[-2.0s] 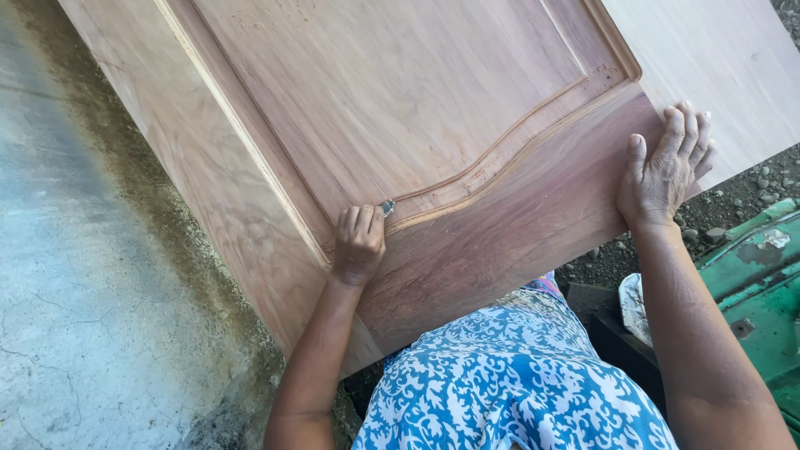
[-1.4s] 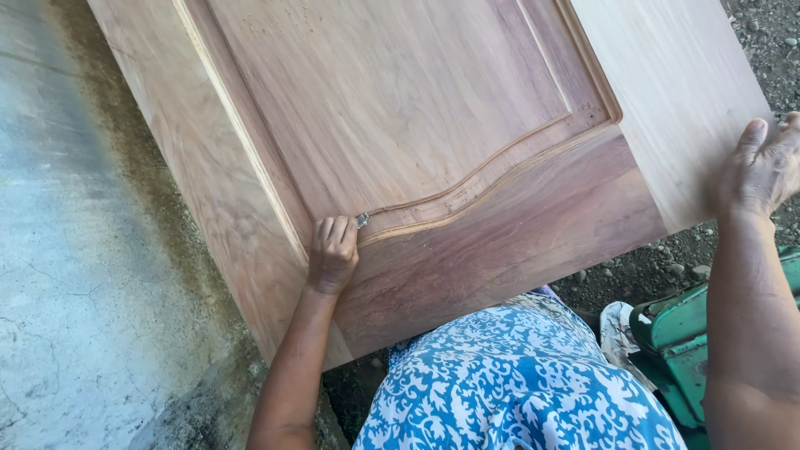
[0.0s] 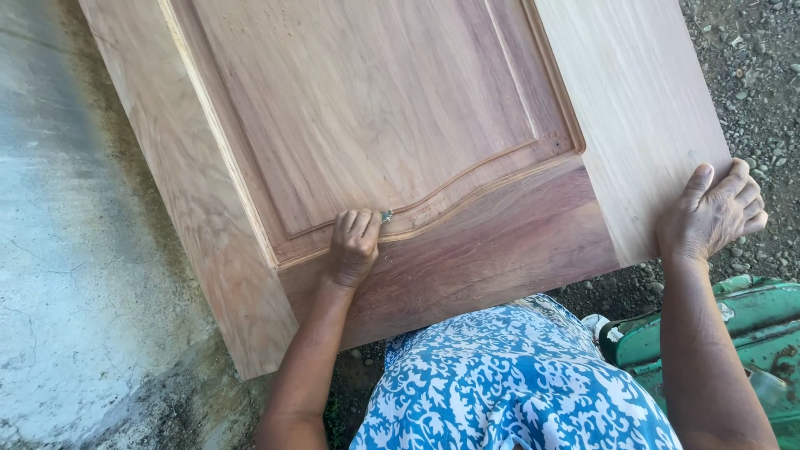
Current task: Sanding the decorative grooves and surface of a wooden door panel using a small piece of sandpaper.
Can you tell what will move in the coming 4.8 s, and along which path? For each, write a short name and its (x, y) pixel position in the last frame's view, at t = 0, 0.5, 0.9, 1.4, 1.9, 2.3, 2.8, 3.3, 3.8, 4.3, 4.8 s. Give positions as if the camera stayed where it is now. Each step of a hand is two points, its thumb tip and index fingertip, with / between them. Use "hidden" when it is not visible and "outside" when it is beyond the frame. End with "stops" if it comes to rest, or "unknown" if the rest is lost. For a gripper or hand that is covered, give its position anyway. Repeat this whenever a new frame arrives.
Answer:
small folded piece of sandpaper: (385, 216) (411, 213) (431, 203) (425, 208) (450, 188) (482, 169) (526, 153) (509, 164) (524, 156) (518, 154) (538, 148)
left hand: (373, 216)/(373, 211) (391, 214)/(394, 210) (414, 209)/(418, 202) (412, 214)/(418, 206) (440, 191)/(444, 184) (472, 173)/(477, 166) (515, 155)/(519, 149) (499, 167)/(505, 160) (514, 157)/(520, 150) (513, 156)/(513, 153) (534, 144)/(533, 142)
right hand: (705, 171)/(737, 167) (745, 156)/(728, 179) (750, 152)/(736, 170) (750, 146)/(738, 167) (749, 142)/(740, 157) (750, 137)/(744, 153) (751, 142)/(748, 158) stops

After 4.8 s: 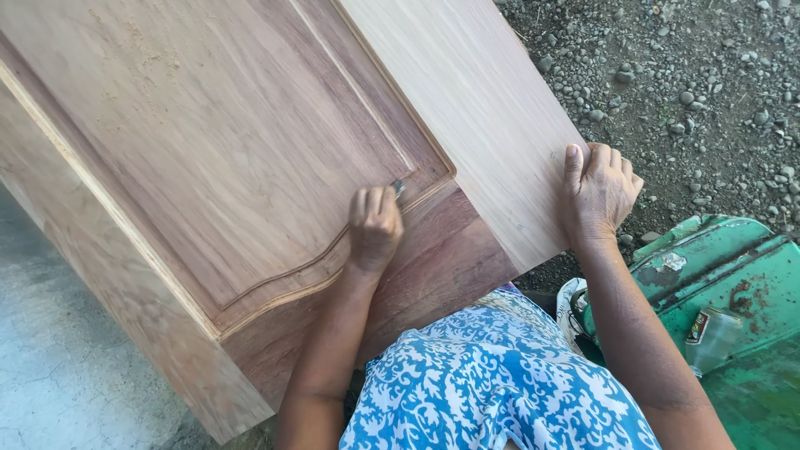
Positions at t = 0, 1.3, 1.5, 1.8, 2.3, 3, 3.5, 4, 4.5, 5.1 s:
small folded piece of sandpaper: (398, 189) (392, 189) (406, 181) (350, 225) (392, 189) (356, 219) (405, 177) (386, 195) (313, 269) (283, 291)
left hand: (392, 186)/(391, 184) (390, 189)/(387, 188) (402, 184)/(395, 183) (345, 229)/(345, 224) (384, 194)/(379, 194) (348, 222)/(350, 219) (392, 182)/(390, 182) (381, 196)/(374, 196) (307, 277)/(306, 271) (276, 299)/(275, 293)
right hand: (571, 147)/(587, 155) (568, 150)/(582, 159) (569, 152)/(582, 158) (568, 153)/(582, 159) (567, 154)/(581, 160) (562, 155)/(578, 160) (564, 155)/(577, 162) (562, 158)/(576, 165) (562, 161)/(584, 159) (509, 201)/(543, 182)

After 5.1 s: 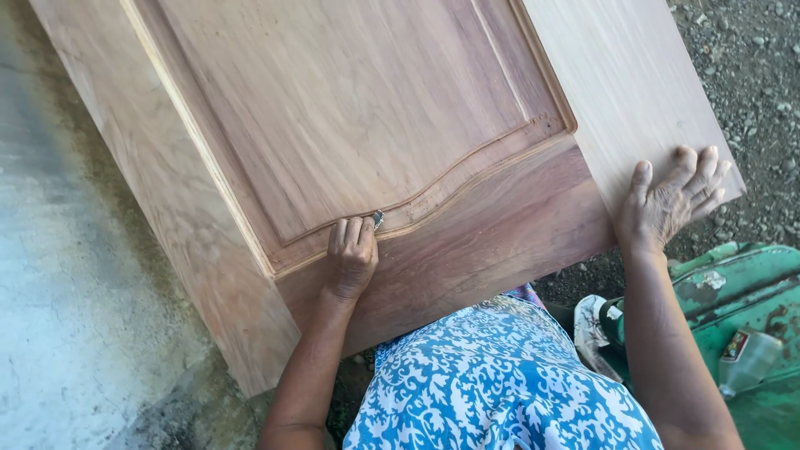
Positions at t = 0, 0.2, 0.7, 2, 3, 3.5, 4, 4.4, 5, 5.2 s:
small folded piece of sandpaper: (378, 219) (378, 218) (382, 216) (426, 208) (438, 202) (471, 176) (432, 208) (455, 190) (505, 154) (457, 185)
left hand: (368, 226)/(369, 220) (369, 224)/(370, 218) (371, 224)/(375, 213) (420, 209)/(422, 203) (433, 206)/(435, 202) (460, 176)/(464, 172) (421, 214)/(425, 210) (442, 195)/(445, 189) (494, 156)/(493, 153) (451, 183)/(453, 178)

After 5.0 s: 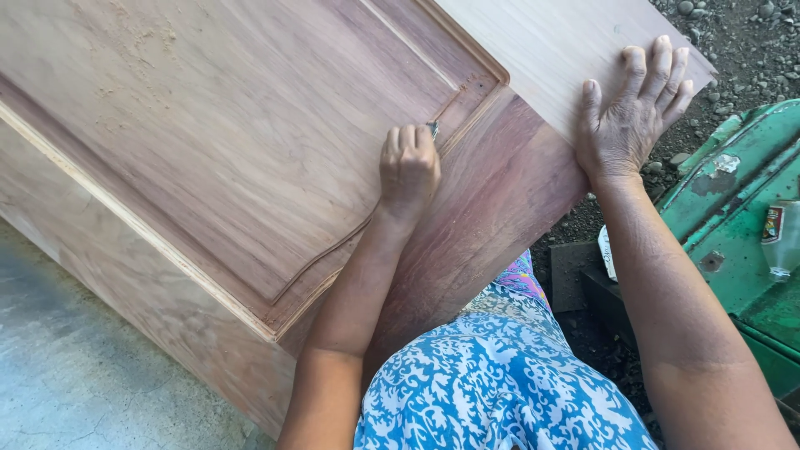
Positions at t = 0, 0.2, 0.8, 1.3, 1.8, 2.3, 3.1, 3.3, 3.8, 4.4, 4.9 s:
small folded piece of sandpaper: (432, 129) (397, 180) (448, 110) (328, 265) (320, 251) (321, 251) (306, 260) (290, 276) (292, 298) (308, 282) (340, 261)
left hand: (423, 136)/(420, 134) (390, 181)/(390, 175) (439, 113)/(439, 107) (324, 273)/(322, 267) (314, 260)/(313, 254) (316, 249)/(313, 249) (300, 265)/(299, 264) (286, 279)/(284, 279) (280, 307)/(286, 299) (296, 285)/(303, 285) (322, 268)/(333, 258)
right hand: (589, 87)/(630, 57) (590, 92)/(630, 58) (590, 90)/(633, 54) (566, 77)/(632, 28) (558, 89)/(626, 35) (572, 83)/(644, 30) (599, 71)/(665, 25) (609, 64)/(667, 26) (585, 76)/(656, 25) (568, 82)/(639, 25) (593, 86)/(654, 47)

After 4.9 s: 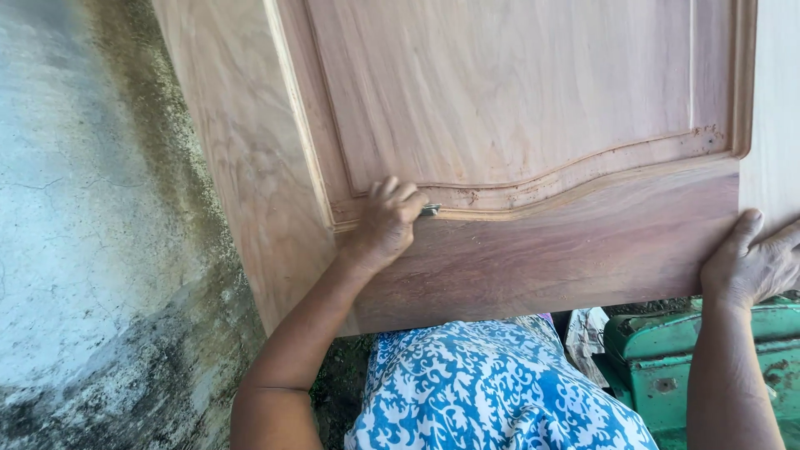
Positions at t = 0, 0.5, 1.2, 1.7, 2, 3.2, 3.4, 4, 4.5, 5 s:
small folded piece of sandpaper: (429, 210) (485, 207) (478, 202) (585, 175) (606, 167) (574, 177) (601, 172) (462, 203) (488, 208) hidden
left hand: (406, 204)/(423, 202) (455, 197)/(470, 206) (455, 199)/(474, 195) (560, 175)/(578, 170) (581, 168)/(601, 159) (550, 170)/(562, 175) (592, 165)/(596, 165) (441, 200)/(457, 200) (470, 197)/(471, 206) (479, 200)/(480, 206)
right hand: (749, 219)/outside (748, 204)/outside (739, 205)/outside (735, 212)/outside (732, 214)/outside (736, 216)/outside (734, 217)/outside (739, 213)/outside (737, 215)/outside (735, 215)/(799, 192)

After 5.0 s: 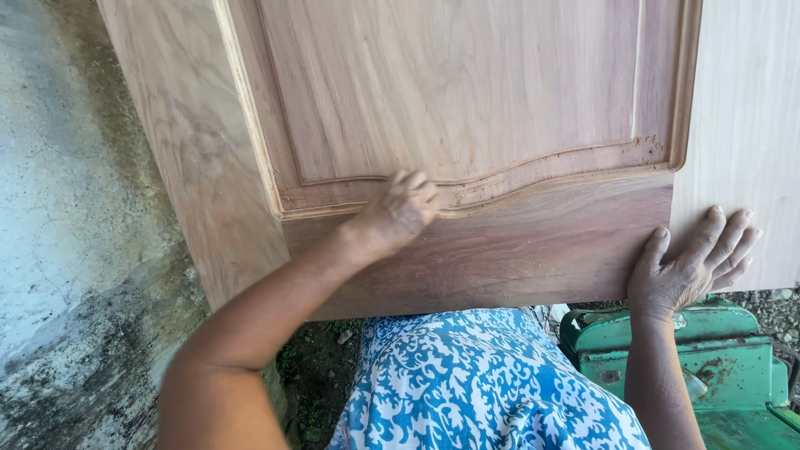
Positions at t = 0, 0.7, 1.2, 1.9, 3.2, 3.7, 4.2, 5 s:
small folded piece of sandpaper: hidden hidden (345, 201) (347, 203) (291, 209) (312, 199) (447, 202) (488, 184)
left hand: (423, 199)/(423, 206) (462, 202)/(453, 211) (321, 206)/(333, 207) (318, 199)/(334, 202) (278, 218)/(276, 209) (295, 200)/(300, 191) (430, 192)/(438, 189) (469, 185)/(482, 173)
right hand: (660, 231)/(719, 213) (661, 231)/(720, 213) (668, 233)/(726, 212) (677, 232)/(734, 211) (687, 230)/(739, 213) (693, 241)/(738, 219) (685, 230)/(729, 210) outside

